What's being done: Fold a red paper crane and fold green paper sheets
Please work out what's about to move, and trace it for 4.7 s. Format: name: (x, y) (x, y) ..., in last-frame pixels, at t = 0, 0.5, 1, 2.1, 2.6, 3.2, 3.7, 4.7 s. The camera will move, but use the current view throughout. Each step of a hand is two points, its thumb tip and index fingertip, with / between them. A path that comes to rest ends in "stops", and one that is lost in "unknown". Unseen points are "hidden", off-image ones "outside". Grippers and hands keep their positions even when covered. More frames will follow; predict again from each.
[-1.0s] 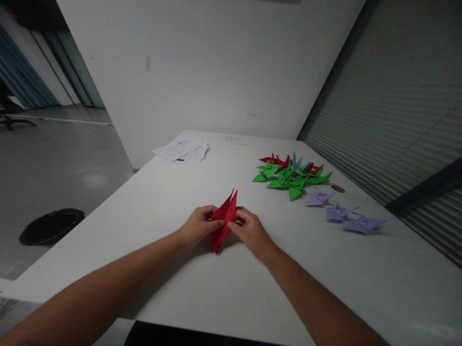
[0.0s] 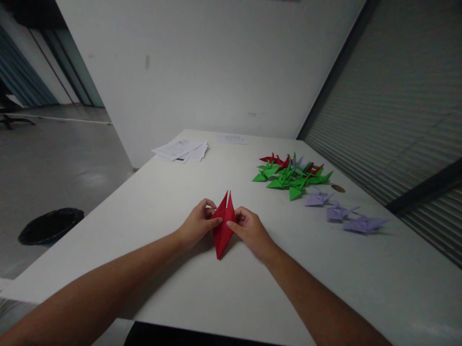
partly folded red origami paper: (224, 224) (224, 227) (224, 231) (230, 234) stops
left hand: (226, 219)/(215, 210) (227, 223)/(216, 210) (228, 224)/(217, 211) (224, 240)/(229, 247) (225, 245)/(231, 241) (223, 265)/(235, 251) (220, 269)/(232, 253) (222, 259)/(232, 238)
right hand: (226, 222)/(231, 220) (226, 221)/(233, 211) (224, 224)/(226, 223) (234, 228)/(233, 219) (235, 229)/(230, 226) (238, 227)/(232, 218) stops

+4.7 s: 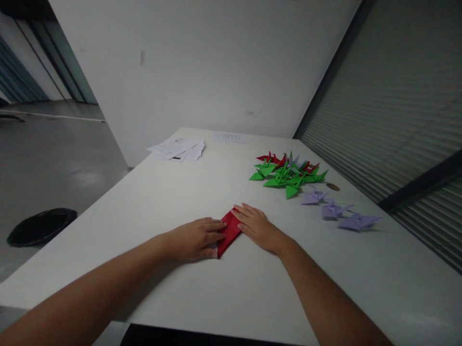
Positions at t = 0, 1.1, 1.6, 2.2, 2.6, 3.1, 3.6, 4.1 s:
left hand: (219, 259)/(229, 238) (218, 261)/(229, 242) (217, 255)/(228, 241) (217, 258)/(230, 243) (215, 259)/(224, 249) stops
right hand: (239, 225)/(230, 214) (237, 230)/(230, 231) (236, 229)/(230, 228) (234, 231)/(229, 231) (245, 232)/(231, 231) (238, 231)/(231, 226) (238, 231)/(233, 222) (237, 230)/(233, 222)

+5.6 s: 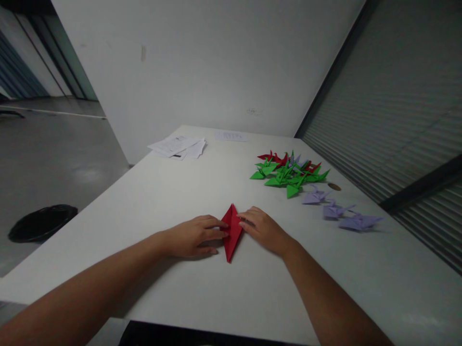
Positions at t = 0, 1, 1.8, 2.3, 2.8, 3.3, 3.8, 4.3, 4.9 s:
left hand: (216, 253)/(231, 238) (215, 253)/(229, 241) (215, 254)/(229, 241) (215, 253)/(229, 241) (215, 253)/(228, 242) (214, 251)/(226, 240) (214, 252)/(225, 241) (215, 251)/(224, 246) (216, 252)/(223, 252)
right hand: (240, 224)/(234, 220) (243, 223)/(234, 220) (243, 224)/(234, 221) (242, 226)/(233, 222) (242, 226)/(233, 223) (240, 231)/(233, 229) (239, 231)/(233, 231) (236, 230)/(235, 235) (234, 226)/(237, 230)

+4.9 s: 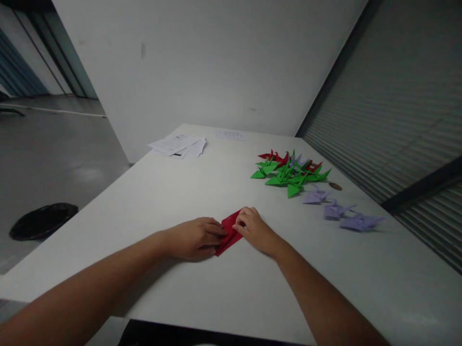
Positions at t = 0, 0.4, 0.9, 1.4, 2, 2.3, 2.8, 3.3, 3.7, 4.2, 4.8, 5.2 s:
left hand: (216, 252)/(223, 252) (217, 253)/(218, 259) (216, 261)/(227, 258) (211, 274)/(227, 262) (216, 260)/(232, 254) (218, 254)/(230, 250) (222, 258)/(231, 244) (216, 259)/(229, 252) (214, 265)/(226, 257) (209, 265)/(216, 260) (206, 269)/(221, 259) (207, 270)/(224, 258)
right hand: (234, 225)/(237, 230) (235, 226)/(239, 229) (234, 226)/(238, 228) (233, 226)/(238, 227) (233, 225)/(237, 225) (233, 225)/(237, 225) (233, 225)/(238, 226) (235, 225)/(237, 227) (246, 233)/(237, 237) (242, 236)/(238, 232) (243, 234)/(234, 225) (242, 231)/(236, 219)

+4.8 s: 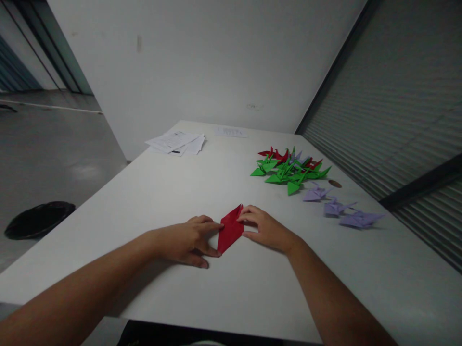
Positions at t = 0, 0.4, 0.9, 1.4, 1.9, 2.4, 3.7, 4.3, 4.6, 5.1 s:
partly folded red origami paper: (230, 230) (230, 229) (229, 229) (229, 224) (225, 221) stops
left hand: (206, 269)/(220, 258) (206, 271)/(223, 258) (209, 271)/(226, 257) (218, 239)/(224, 233) (220, 220)/(215, 205) (219, 220)/(215, 207) stops
right hand: (243, 233)/(234, 224) (242, 229)/(236, 218) (239, 226)/(235, 217) (236, 221)/(238, 210) stops

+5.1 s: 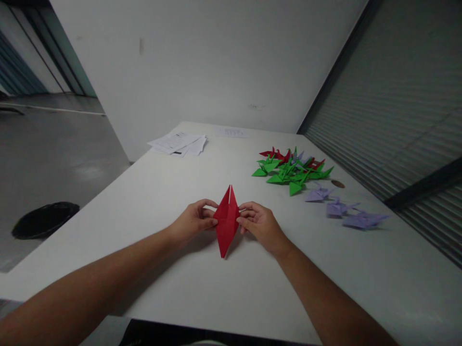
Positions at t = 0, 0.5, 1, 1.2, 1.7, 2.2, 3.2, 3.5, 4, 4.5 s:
partly folded red origami paper: (227, 221) (226, 221) (225, 224) (225, 225) (227, 234) stops
left hand: (222, 222)/(218, 210) (222, 222)/(218, 209) (221, 223)/(217, 210) (221, 224)/(218, 211) (217, 231)/(222, 229) (219, 237)/(225, 241) (219, 246)/(228, 242) stops
right hand: (235, 219)/(238, 211) (235, 220)/(238, 210) (242, 227)/(229, 223) (240, 228)/(229, 227) (241, 231)/(230, 231) (241, 232)/(232, 232) stops

